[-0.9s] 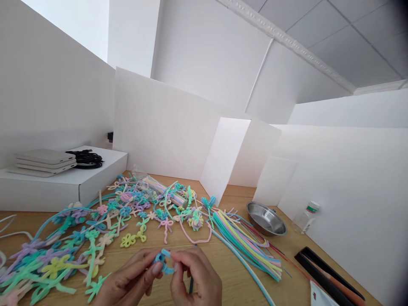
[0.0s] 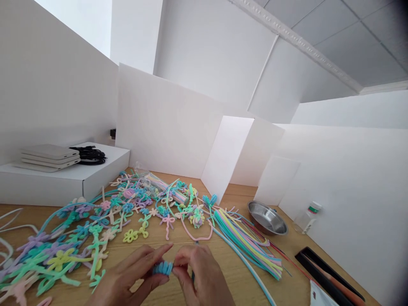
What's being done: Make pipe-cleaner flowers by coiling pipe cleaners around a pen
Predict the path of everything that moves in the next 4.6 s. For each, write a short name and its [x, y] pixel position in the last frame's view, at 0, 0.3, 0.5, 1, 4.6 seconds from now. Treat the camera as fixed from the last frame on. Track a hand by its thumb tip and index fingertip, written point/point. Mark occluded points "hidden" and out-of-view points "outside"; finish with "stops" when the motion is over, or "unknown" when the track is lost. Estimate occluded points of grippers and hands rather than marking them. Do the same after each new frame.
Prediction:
coiled light blue pipe cleaner: [163, 269] [164, 276] [161, 273] [165, 272] [175, 255]
left hand: [165, 277]/[175, 247] [165, 286]/[174, 262] [163, 281]/[173, 256] [158, 286]/[174, 249] [170, 269]/[169, 277]
right hand: [178, 263]/[175, 262] [171, 267]/[173, 271] [166, 270]/[177, 258] [156, 286]/[158, 265] [177, 262]/[176, 241]

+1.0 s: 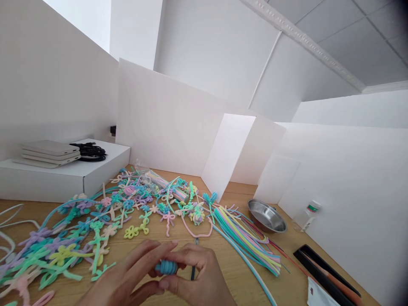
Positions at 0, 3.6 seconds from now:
coiled light blue pipe cleaner: [166, 268] [176, 251]
left hand: [159, 282]/[175, 246] [171, 265]/[171, 273]
right hand: [158, 282]/[159, 261] [178, 259]/[177, 238]

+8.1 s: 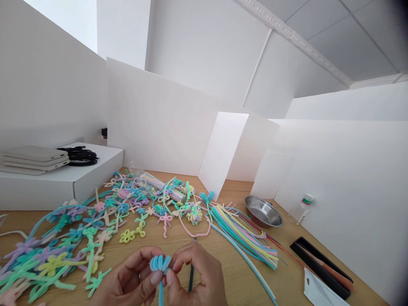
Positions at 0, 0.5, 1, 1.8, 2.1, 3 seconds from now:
coiled light blue pipe cleaner: [160, 265] [160, 265] [164, 272] [172, 284] [171, 288] [167, 282]
right hand: [171, 273]/[173, 277] [172, 269]/[177, 265] [180, 265]/[175, 253] [175, 275]/[172, 271] [174, 281]/[174, 275] [170, 277]/[172, 278]

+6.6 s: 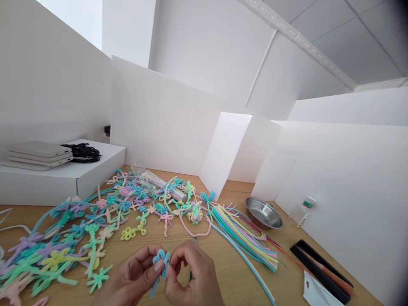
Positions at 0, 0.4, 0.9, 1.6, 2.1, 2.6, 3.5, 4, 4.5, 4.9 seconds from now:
coiled light blue pipe cleaner: [161, 262] [164, 270] [165, 265] [166, 265] [164, 270] [163, 290] [165, 276] [165, 275] [160, 281] [162, 267]
left hand: [166, 259]/[166, 255] [169, 268]/[165, 265] [173, 269]/[165, 265] [171, 263]/[172, 261] [173, 279]/[170, 269] outside/[165, 290] [167, 278]/[164, 275] unknown
right hand: [174, 271]/[171, 270] [168, 274]/[174, 270] [171, 268]/[174, 275] [175, 273]/[172, 261] [173, 281]/[168, 281] [168, 294]/[174, 288] [173, 265]/[174, 267] [170, 278]/[169, 278] [165, 269]/[170, 278] [169, 269]/[166, 268]

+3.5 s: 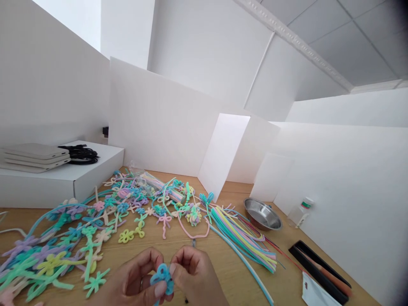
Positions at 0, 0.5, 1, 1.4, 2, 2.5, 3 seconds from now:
coiled light blue pipe cleaner: [163, 279] [163, 278] [158, 284] [160, 270] [162, 263] [163, 263] [164, 267]
right hand: [171, 268]/[172, 270] [168, 281]/[167, 281] [163, 272]/[168, 281] [167, 272]/[164, 270] [173, 254]/[170, 263] [166, 262]/[165, 264] [174, 254]/[165, 269]

